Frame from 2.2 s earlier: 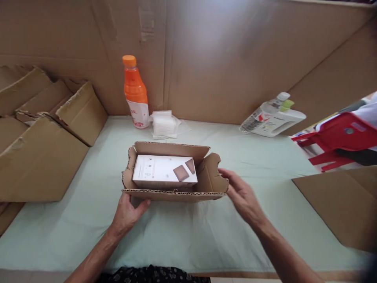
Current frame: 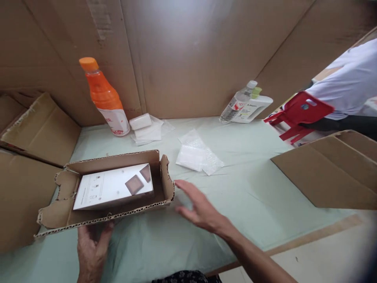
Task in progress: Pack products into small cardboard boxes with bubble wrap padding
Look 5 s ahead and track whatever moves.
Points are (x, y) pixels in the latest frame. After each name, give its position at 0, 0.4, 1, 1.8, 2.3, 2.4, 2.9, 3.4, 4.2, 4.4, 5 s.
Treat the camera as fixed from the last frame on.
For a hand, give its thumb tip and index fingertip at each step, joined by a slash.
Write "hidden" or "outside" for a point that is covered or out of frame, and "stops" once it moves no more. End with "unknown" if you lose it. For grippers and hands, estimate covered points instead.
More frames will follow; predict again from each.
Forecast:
small cardboard box holding a white product carton: (111, 194) (139, 146) (142, 139) (142, 139) (142, 130) stops
bubble wrap sheet: (190, 158) (190, 158) (190, 159) (156, 224) (156, 224) (156, 224) (142, 232) (166, 226) (168, 211) (171, 210) (173, 190)
thin bubble wrap sheet: (206, 154) (206, 154) (206, 154) (206, 154) (206, 154) (206, 154) (187, 189) (172, 227) (178, 179) (178, 180) (177, 185)
left hand: (111, 219)/(96, 209) (129, 167)/(120, 161) (136, 192)/(128, 178) (138, 214)/(134, 195) (128, 152)/(112, 141) (129, 162)/(113, 150) (139, 221)/(131, 223) (159, 208)/(153, 188) (144, 208)/(159, 200) (160, 215)/(169, 211) (165, 189)/(163, 188)
right hand: (181, 203)/(177, 182) (166, 164)/(166, 149) (198, 157)/(193, 154) (189, 167)/(186, 163) (173, 142)/(172, 132) (187, 144)/(187, 135) (195, 184)/(198, 185) (187, 205)/(191, 183) (177, 193)/(173, 189) (177, 190)/(172, 188) (173, 215)/(168, 203)

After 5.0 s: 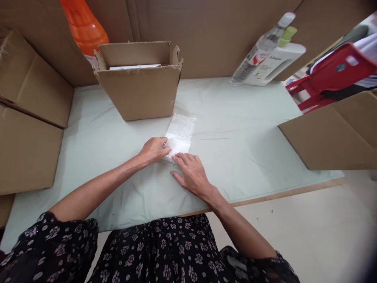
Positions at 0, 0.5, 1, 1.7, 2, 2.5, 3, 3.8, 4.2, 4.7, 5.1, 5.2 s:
small cardboard box holding a white product carton: (141, 83) (141, 83) (141, 83) (141, 83) (141, 83) (141, 83) (141, 83) (146, 82) (148, 83) (147, 84) (178, 105) (160, 113)
bubble wrap sheet: (176, 149) (174, 160) (180, 156) (167, 159) (162, 167) (162, 171) (180, 44) (172, 64) (170, 71) (169, 66) (198, 89) (181, 98)
thin bubble wrap sheet: (181, 134) (176, 147) (179, 145) (165, 153) (159, 166) (161, 168) (172, 26) (170, 61) (169, 69) (169, 66) (198, 89) (181, 98)
left hand: (168, 149)/(166, 148) (161, 169)/(175, 159) (169, 152)/(172, 139) (168, 168)/(167, 158) (166, 173)/(161, 160) (162, 181)/(166, 172) (136, 93)/(133, 63) (127, 84)/(139, 81) (127, 83)/(140, 81) (119, 105)/(102, 85) (148, 143)/(137, 122) (138, 153)/(123, 134)
right hand: (175, 170)/(171, 161) (182, 167)/(172, 164) (189, 165)/(186, 157) (173, 166)/(169, 155) (169, 178)/(171, 157) (164, 174)/(162, 161) (190, 36)/(194, 35) (173, 61)/(178, 58) (171, 71)/(170, 71) (178, 90)/(179, 83) (198, 116)/(199, 112) (188, 122)/(189, 118)

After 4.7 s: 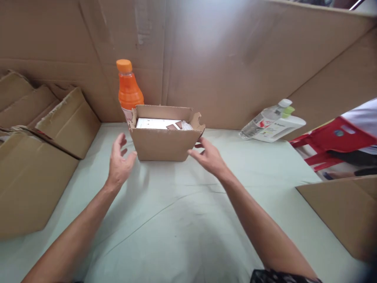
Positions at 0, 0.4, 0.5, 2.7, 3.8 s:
small cardboard box holding a white product carton: (166, 135) (193, 162) (175, 167) (96, 124) (87, 125)
bubble wrap sheet: (187, 126) (214, 152) (197, 158) hidden hidden
thin bubble wrap sheet: (187, 126) (214, 152) (197, 158) hidden hidden
left hand: (137, 151)/(127, 133) (158, 195)/(151, 171) (145, 207)/(135, 183) (85, 165)/(86, 158) (135, 205)/(136, 197)
right hand: (193, 146)/(194, 138) (212, 174)/(212, 168) (202, 180)/(202, 173) (108, 154)/(118, 144) unknown

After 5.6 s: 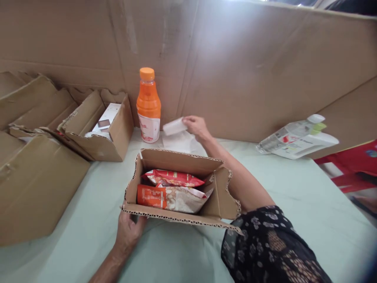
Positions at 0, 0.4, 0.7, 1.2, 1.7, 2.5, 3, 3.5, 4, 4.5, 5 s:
small cardboard box holding red snack packets: hidden (171, 186) (169, 187) (184, 160) (169, 146) stops
long bubble wrap strip: (175, 127) (226, 192) (226, 192) (226, 192) (226, 192) (196, 241) (163, 267) (150, 266) (157, 237) (159, 220) (155, 232)
right hand: (184, 120)/(182, 119) (236, 211)/(231, 212) (241, 230)/(236, 217) (203, 179)/(202, 167) (193, 166)/(192, 152) (225, 237)/(212, 213) (172, 239)/(174, 224) (188, 180)/(185, 177) (179, 256)/(169, 232) (161, 262)/(156, 246) (170, 272)/(167, 250)

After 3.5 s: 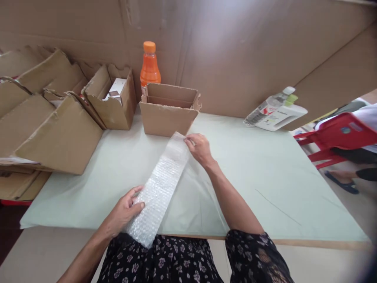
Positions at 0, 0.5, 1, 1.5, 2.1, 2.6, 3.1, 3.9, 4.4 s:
small cardboard box holding red snack packets: (170, 111) (170, 111) (170, 111) (170, 111) (170, 111) (170, 111) (170, 111) (163, 144) (162, 141)
long bubble wrap strip: (159, 190) (163, 171) (164, 165) (161, 171) (158, 173) (155, 183) (177, 174) (165, 146) (155, 156)
left hand: (150, 201)/(146, 187) (147, 180)/(154, 182) (150, 175)/(142, 163) (153, 183)/(156, 174) (151, 182)/(154, 174) (152, 185)/(145, 173) (159, 143)/(158, 127) (144, 163)/(153, 163) (145, 163)/(154, 160)
right hand: (185, 139)/(183, 139) (179, 185)/(171, 170) (166, 191)/(162, 182) (173, 190)/(170, 179) (169, 192)/(163, 183) (163, 187)/(161, 180) (182, 174)/(181, 173) (174, 142)/(173, 142) (157, 151)/(161, 157)

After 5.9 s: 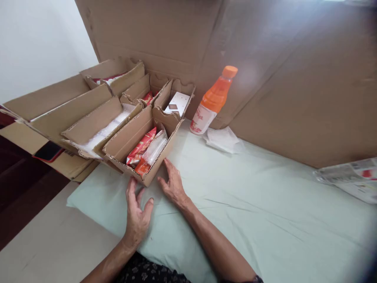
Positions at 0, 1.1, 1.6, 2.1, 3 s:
small cardboard box holding red snack packets: (144, 146) (154, 147) (143, 144) stops
long bubble wrap strip: (156, 148) (151, 147) (206, 107) (239, 144) (239, 144)
wide bubble wrap sheet: (107, 131) (107, 131) (107, 131) (110, 128) (232, 123)
left hand: (151, 196)/(134, 178) (149, 195)/(137, 177) (95, 193)/(84, 173) (124, 127)/(124, 129) unknown
right hand: (159, 178)/(162, 159) (164, 142)/(161, 143) (220, 106)/(227, 108) (240, 132)/(237, 133) (243, 122)/(246, 115)

